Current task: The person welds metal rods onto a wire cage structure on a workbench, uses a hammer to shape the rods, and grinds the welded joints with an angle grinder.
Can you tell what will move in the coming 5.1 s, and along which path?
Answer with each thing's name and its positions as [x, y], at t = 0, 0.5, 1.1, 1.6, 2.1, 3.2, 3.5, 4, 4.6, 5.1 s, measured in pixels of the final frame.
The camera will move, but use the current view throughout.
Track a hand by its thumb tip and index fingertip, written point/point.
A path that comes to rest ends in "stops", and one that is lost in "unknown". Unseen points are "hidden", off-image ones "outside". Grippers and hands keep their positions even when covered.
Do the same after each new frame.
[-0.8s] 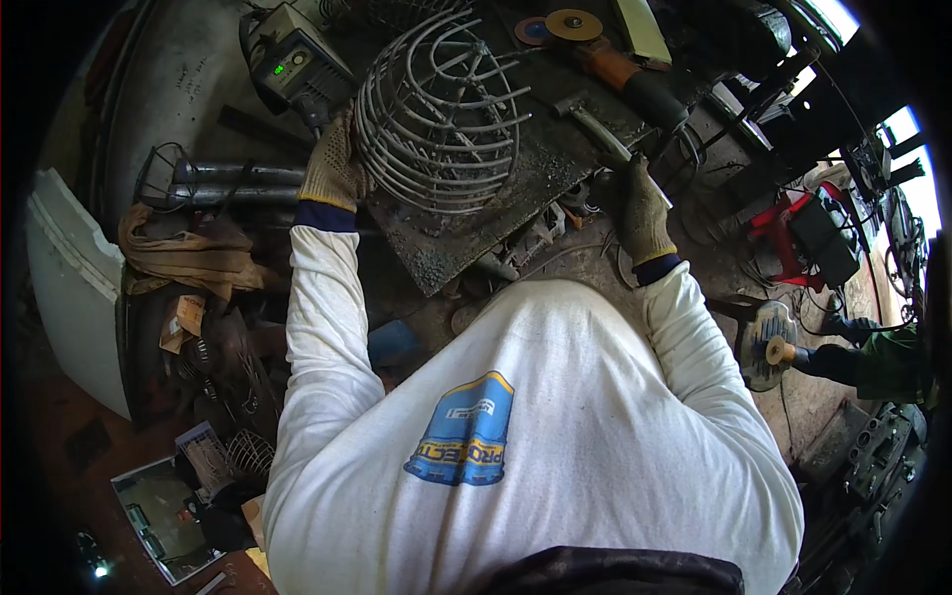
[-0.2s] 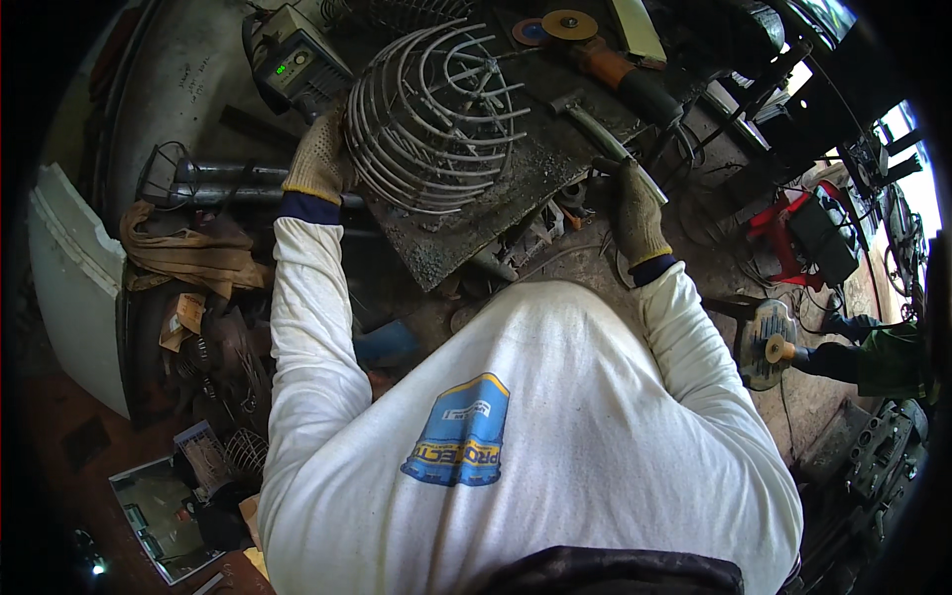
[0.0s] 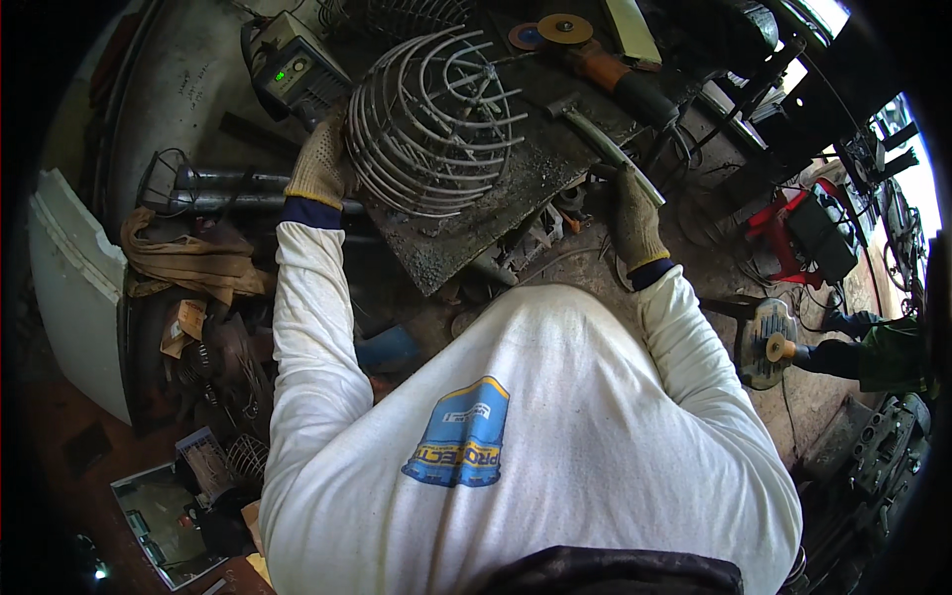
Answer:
wire cage of curved metal rods: [433, 122] [439, 134] [425, 145] [430, 152] [432, 145] [452, 134] [455, 130] [445, 126] stops
orange and black angle grinder: [605, 70] [605, 70] [605, 70] [605, 70] [605, 70] [605, 70] [605, 70] [604, 64] [654, 43] [674, 71]
left hand: [343, 100]/[368, 99] [348, 99]/[364, 93] [359, 85]/[378, 78] [379, 87]/[398, 79] [410, 68]/[419, 72] [461, 64]/[455, 63] [444, 52]/[432, 41] [523, 146]/[513, 125] [704, 175]/[628, 106] [730, 179]/[688, 131]
right hand: [627, 168]/[594, 171] [628, 172]/[595, 176] [621, 185]/[595, 188] [611, 188]/[592, 191] [601, 193]/[583, 200] [606, 202]/[590, 208] [610, 182]/[600, 184] [599, 76]/[618, 52] [640, 50]/[635, 42] [704, 74]/[652, 71]

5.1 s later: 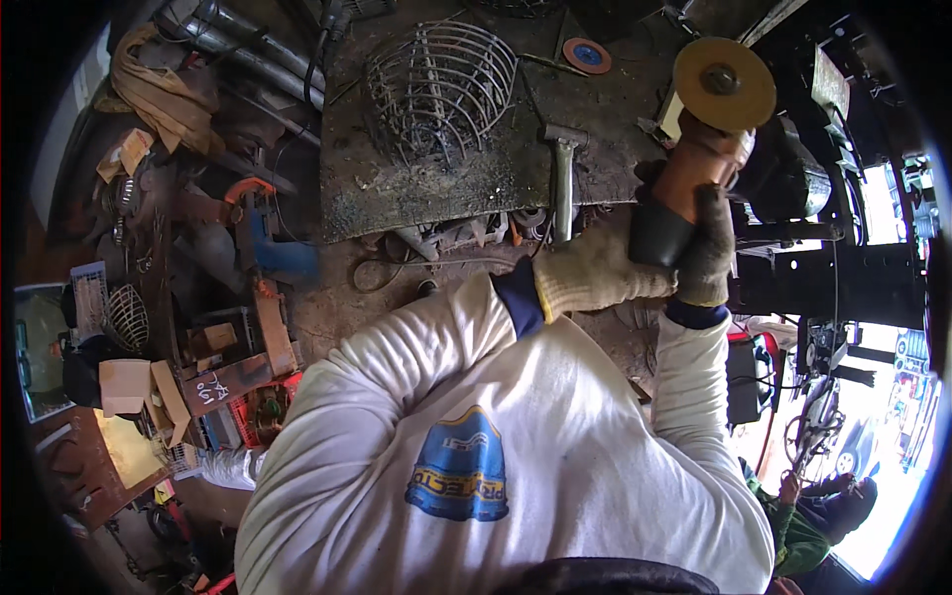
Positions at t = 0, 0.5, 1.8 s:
orange and black angle grinder: [693, 173] [668, 184] [626, 274]
left hand: [675, 304]/[666, 233] [651, 292]/[652, 235] [415, 18]/[435, 28]
right hand: [721, 194]/[672, 158] [708, 182]/[658, 154] [618, 293]/[625, 256]

